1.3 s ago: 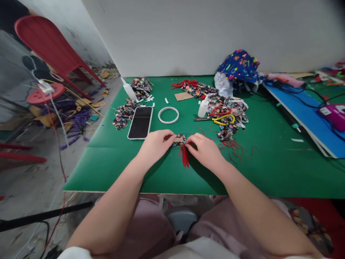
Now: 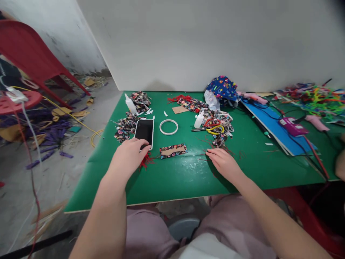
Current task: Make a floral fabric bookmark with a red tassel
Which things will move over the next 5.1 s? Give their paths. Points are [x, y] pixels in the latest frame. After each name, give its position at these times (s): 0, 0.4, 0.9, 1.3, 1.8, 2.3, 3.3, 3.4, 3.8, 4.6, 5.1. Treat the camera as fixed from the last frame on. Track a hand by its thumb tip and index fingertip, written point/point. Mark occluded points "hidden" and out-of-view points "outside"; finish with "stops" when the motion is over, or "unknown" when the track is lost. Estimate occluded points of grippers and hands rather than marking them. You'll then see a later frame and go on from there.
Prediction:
floral fabric-covered cardboard bookmark: [173, 151] [174, 151] [180, 154] [180, 156] [171, 160] stops
white tape roll: [169, 127] [169, 127] [169, 127] [176, 120] [169, 141] [162, 139] [163, 145] [163, 145] [164, 145] [165, 145] [168, 148]
left hand: [151, 146]/[150, 147] [171, 157]/[172, 148] [178, 157]/[181, 155] [172, 161]/[171, 150] [151, 144]/[158, 138] [157, 155]/[161, 153] [160, 160]/[166, 159] [161, 159]/[166, 159] [161, 160]/[167, 161] [165, 159]/[171, 159] [167, 162]/[173, 161]
right hand: [211, 156]/[206, 154] [225, 162]/[220, 159] [181, 134]/[178, 130] [180, 125]/[179, 127] [179, 138]/[176, 140] [170, 145]/[166, 132] [171, 149]/[175, 144] [171, 149]/[175, 143] [171, 150]/[175, 145] [173, 147]/[178, 142] [175, 151]/[179, 145]

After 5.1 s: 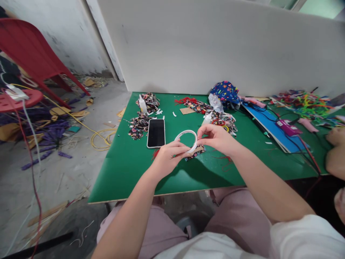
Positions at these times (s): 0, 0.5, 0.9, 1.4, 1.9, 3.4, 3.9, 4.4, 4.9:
left hand: [188, 153]/[193, 153] [188, 146]/[193, 148] [188, 150]/[194, 143] [188, 151]/[197, 144] [191, 153]/[199, 146] [191, 154]/[198, 149] [191, 155]/[198, 150] [192, 152]/[195, 148] [192, 152]/[195, 148]
right hand: [196, 144]/[199, 139] [194, 143]/[201, 138] [195, 141]/[205, 140] [197, 142]/[210, 146] [199, 144]/[211, 147] [203, 144]/[208, 148] [201, 145]/[204, 145] [201, 145]/[196, 138] [203, 142]/[199, 142]

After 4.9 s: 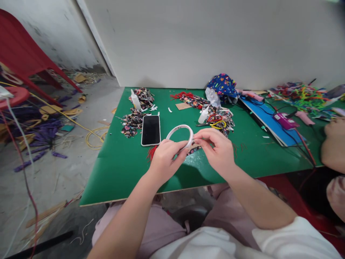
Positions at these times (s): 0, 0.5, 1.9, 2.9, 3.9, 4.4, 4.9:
white tape roll: [180, 138] [177, 140] [176, 140] [190, 137] [196, 139] [195, 139] [171, 125]
short white tape strip: hidden hidden hidden hidden hidden [200, 136] [215, 118]
left hand: [187, 149]/[190, 145] [184, 149]/[187, 150] [184, 147]/[184, 150] [197, 143]/[196, 148] [200, 140]/[200, 143] [198, 139]/[199, 142] [177, 127]/[178, 127]
right hand: [198, 139]/[194, 140] [213, 129]/[208, 133] [193, 144]/[187, 142] [199, 140]/[195, 139] [204, 141]/[202, 136] [206, 136]/[205, 137] [219, 129]/[219, 120]

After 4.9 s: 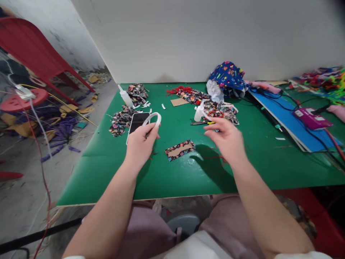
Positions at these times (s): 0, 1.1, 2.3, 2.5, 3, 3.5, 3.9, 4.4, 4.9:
floral fabric-covered cardboard bookmark: [180, 150] [175, 140] [159, 132] [159, 132] [175, 140] [188, 143] [191, 146] [172, 137] [171, 142]
white tape roll: [151, 124] [158, 133] stops
short white tape strip: [206, 116] [184, 142] [185, 127] [185, 128] [201, 114] [217, 108] [217, 107] [186, 122] [192, 118]
left hand: [156, 127]/[160, 126] [172, 147]/[177, 126] [153, 142]/[152, 119] [155, 145]/[153, 121] [169, 147]/[168, 130] [180, 149]/[182, 149] [183, 156]/[186, 156] [143, 121]/[154, 118] [170, 138]/[170, 129]
right hand: [211, 129]/[211, 118] [192, 152]/[190, 147] [192, 142]/[187, 131] [192, 142]/[188, 132] [189, 142]/[201, 120] [204, 130]/[218, 112] [206, 128]/[219, 110] [182, 148]/[187, 127] [188, 142]/[192, 123]

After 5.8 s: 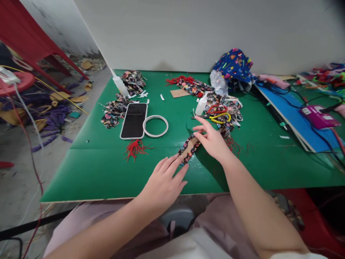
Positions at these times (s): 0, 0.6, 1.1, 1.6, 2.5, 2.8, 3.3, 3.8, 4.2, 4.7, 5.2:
short white tape strip: [194, 114] [187, 148] [184, 155] stops
left hand: [184, 176]/[188, 164] [180, 181]/[183, 167] [180, 182]/[182, 164] [182, 184]/[182, 163] [179, 178]/[183, 162] [179, 175]/[183, 161] [180, 173]/[183, 161] [178, 171]/[183, 160] [173, 169]/[181, 160] [172, 170]/[181, 161] [186, 174]/[187, 162]
right hand: [195, 136]/[194, 117] [191, 140]/[192, 145] [185, 148]/[187, 154] [184, 149]/[187, 154] [185, 148]/[187, 154] [185, 151]/[188, 155] stops

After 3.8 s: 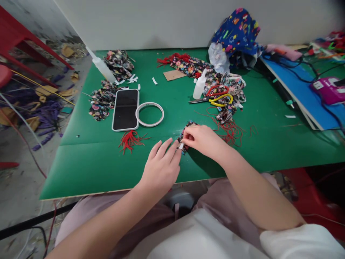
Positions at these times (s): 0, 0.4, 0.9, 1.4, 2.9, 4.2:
left hand: [177, 160]/[182, 148] [171, 158]/[179, 149] [171, 160]/[180, 150] [185, 162]/[186, 150] [190, 154]/[187, 152] [186, 152]/[179, 137]
right hand: [183, 140]/[186, 142] [183, 140]/[186, 141] [183, 139]/[186, 141] [183, 139]/[186, 141] [192, 121]/[190, 125] [194, 124]/[186, 116]

